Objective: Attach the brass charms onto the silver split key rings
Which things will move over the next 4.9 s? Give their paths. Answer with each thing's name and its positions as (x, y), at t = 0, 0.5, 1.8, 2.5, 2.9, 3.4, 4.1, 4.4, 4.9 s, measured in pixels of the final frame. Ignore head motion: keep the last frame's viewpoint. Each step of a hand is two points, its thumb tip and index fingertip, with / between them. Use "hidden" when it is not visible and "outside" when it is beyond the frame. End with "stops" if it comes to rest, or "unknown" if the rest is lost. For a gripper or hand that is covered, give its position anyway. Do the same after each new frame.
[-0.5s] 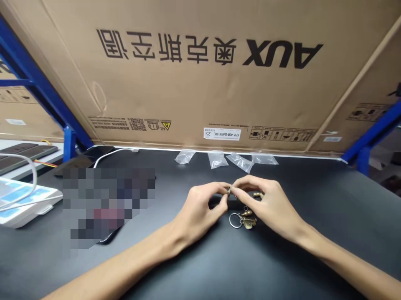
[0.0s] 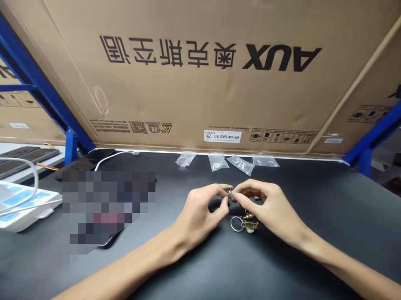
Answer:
silver split key ring: (230, 194) (223, 187) (237, 200) (231, 189) (231, 193) (230, 202) (218, 198) (217, 199) (215, 198)
bunch of brass charms: hidden (226, 197) hidden (240, 197) (242, 195) (240, 200) (218, 208) (218, 207) (214, 206)
left hand: (227, 201)/(232, 204) (225, 184)/(227, 193) (233, 206)/(239, 210) (232, 190)/(234, 198) (233, 194)/(232, 196) (229, 196)/(238, 196) (215, 194)/(227, 195) (212, 194)/(219, 190) (197, 191)/(195, 204)
right hand: (237, 196)/(231, 199) (243, 199)/(229, 198) (243, 202)/(239, 203) (243, 201)/(238, 199) (245, 197)/(240, 188) (248, 202)/(243, 192) (249, 182)/(251, 192) (262, 174)/(277, 187) (262, 179)/(276, 196)

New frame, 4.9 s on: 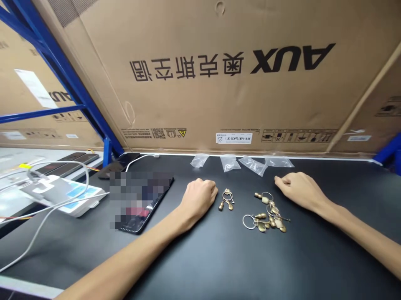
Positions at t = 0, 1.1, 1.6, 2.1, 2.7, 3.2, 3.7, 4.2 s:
silver split key ring: (227, 197) (227, 197) (227, 197) (227, 197) (227, 197) (226, 197) (224, 199) (242, 196)
bunch of brass charms: (226, 204) (226, 204) (226, 204) (226, 204) (226, 204) (231, 199) (230, 201) (246, 204)
left hand: (210, 189)/(209, 200) (212, 188)/(209, 199) (212, 188)/(209, 198) (213, 188)/(209, 198) (214, 188)/(210, 198) (224, 194)/(223, 197) (223, 198)/(224, 201) (239, 192)/(238, 197)
right hand: (274, 179)/(290, 195) (275, 181)/(285, 197) (276, 181)/(286, 198) (275, 180)/(286, 197) (275, 180)/(287, 198) (275, 180)/(286, 199) (274, 180)/(286, 198) (251, 201)/(243, 192)

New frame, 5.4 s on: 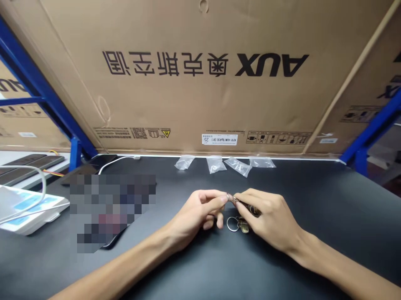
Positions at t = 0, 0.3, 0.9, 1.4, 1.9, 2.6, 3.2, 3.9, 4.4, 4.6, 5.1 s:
silver split key ring: (229, 197) (229, 200) (228, 199) (232, 200) (227, 201) (213, 201) hidden hidden hidden hidden hidden
bunch of brass charms: (249, 208) (247, 209) (245, 210) (245, 212) (239, 212) hidden hidden (256, 186) stops
silver split key ring: (233, 224) (233, 224) (233, 224) (233, 224) (233, 224) (233, 224) (225, 220) (227, 207) (229, 199) stops
bunch of brass charms: (244, 226) (244, 226) (244, 226) (244, 226) (244, 226) (244, 226) (233, 225) (238, 210) (236, 215) (242, 205) (249, 204)
left hand: (232, 198)/(229, 208) (231, 198)/(231, 208) (220, 201)/(219, 211) (226, 199)/(231, 199) (222, 199)/(228, 198) (208, 198)/(219, 201) (216, 213)/(222, 217) (221, 205)/(226, 208) (221, 196)/(224, 197) (227, 196)/(224, 200) (230, 195)/(226, 210)
right hand: (239, 203)/(231, 203) (237, 204)/(230, 205) (229, 205)/(235, 223) (232, 210)/(235, 222) (228, 213)/(235, 230) (253, 182)/(250, 188) (246, 191)/(241, 195) (234, 213)/(226, 209) (232, 208)/(234, 222) (234, 202)/(232, 214) (234, 205)/(226, 200)

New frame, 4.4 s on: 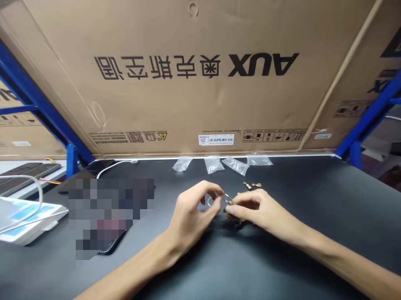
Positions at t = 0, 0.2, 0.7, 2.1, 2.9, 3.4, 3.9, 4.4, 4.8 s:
silver split key ring: (226, 199) (226, 196) (227, 197) (229, 202) (230, 197) (231, 196) (234, 199) stops
bunch of brass charms: (233, 214) (239, 204) (245, 203) (244, 206) (244, 211) (245, 212) (246, 213) (238, 223) (238, 218)
left hand: (219, 196)/(222, 197) (224, 196)/(222, 200) (227, 194)/(224, 209) (233, 201)/(230, 210) (229, 202)/(227, 208) (226, 203)/(227, 208) (225, 205)/(228, 209) (222, 209)/(227, 209) (227, 199)/(231, 203)
right hand: (230, 208)/(232, 221) (232, 201)/(230, 213) (232, 204)/(224, 200) (233, 204)/(232, 217) (230, 207)/(228, 209) (230, 205)/(226, 215) (232, 207)/(241, 228) (231, 213)/(238, 232) (232, 210)/(238, 227)

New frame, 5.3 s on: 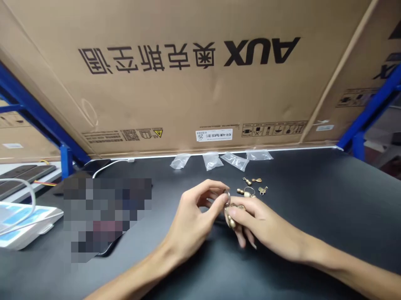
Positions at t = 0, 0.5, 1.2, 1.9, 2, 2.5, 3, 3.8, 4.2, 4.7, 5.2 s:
silver split key ring: (227, 198) (226, 197) (212, 198) stops
silver split key ring: (249, 192) (249, 192) (246, 191) (243, 191) (240, 191) (242, 195) (237, 194) (225, 193) (222, 195) (221, 195) (225, 190)
bunch of brass charms: (244, 193) (244, 193) (242, 194) (241, 195) (239, 195) (245, 203) (239, 178) (227, 199) (222, 202) (222, 205) (226, 201)
left hand: (224, 194)/(228, 193) (227, 196)/(229, 194) (200, 190)/(207, 196) (204, 191)/(209, 191) (205, 190)/(209, 189) (203, 190)/(207, 186) (216, 192)/(221, 186) (221, 187)/(227, 192) (222, 188)/(228, 191) (222, 190)/(229, 190) (225, 188)/(227, 195)
right hand: (226, 209)/(234, 228) (227, 207)/(237, 227) (228, 221)/(227, 207) (248, 192)/(249, 191) (247, 191)/(247, 190) (242, 191)/(244, 193) (242, 179)/(244, 183) (226, 208)/(222, 211) (225, 208)/(218, 205) (223, 208)/(219, 207) (229, 197)/(228, 203)

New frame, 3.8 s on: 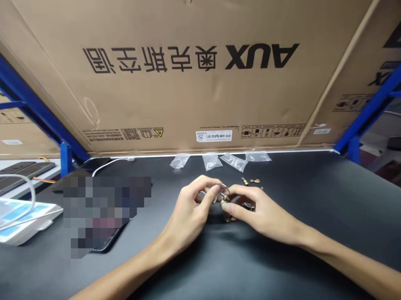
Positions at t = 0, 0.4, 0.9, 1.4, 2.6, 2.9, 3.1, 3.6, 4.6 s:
silver split key ring: (224, 192) (221, 194) (220, 194) (224, 189) (228, 197) (230, 191) (230, 192) (224, 195) (208, 186)
bunch of brass charms: (226, 198) (221, 201) (221, 203) (224, 200) (228, 217) (233, 211) (230, 208) (228, 213) (234, 197)
left hand: (221, 187)/(226, 191) (221, 188)/(227, 190) (221, 189)/(228, 189) (224, 187)/(226, 194) (219, 203)/(221, 207) (217, 195)/(223, 192) (227, 194)/(230, 200) (221, 193)/(226, 192) (207, 183)/(210, 184)
right hand: (224, 207)/(220, 209) (223, 206)/(217, 204) (222, 206)/(218, 206) (227, 196)/(226, 202) (228, 210)/(231, 225) (229, 203)/(231, 215) (230, 200)/(230, 214) (227, 205)/(232, 222) (234, 194)/(229, 196)

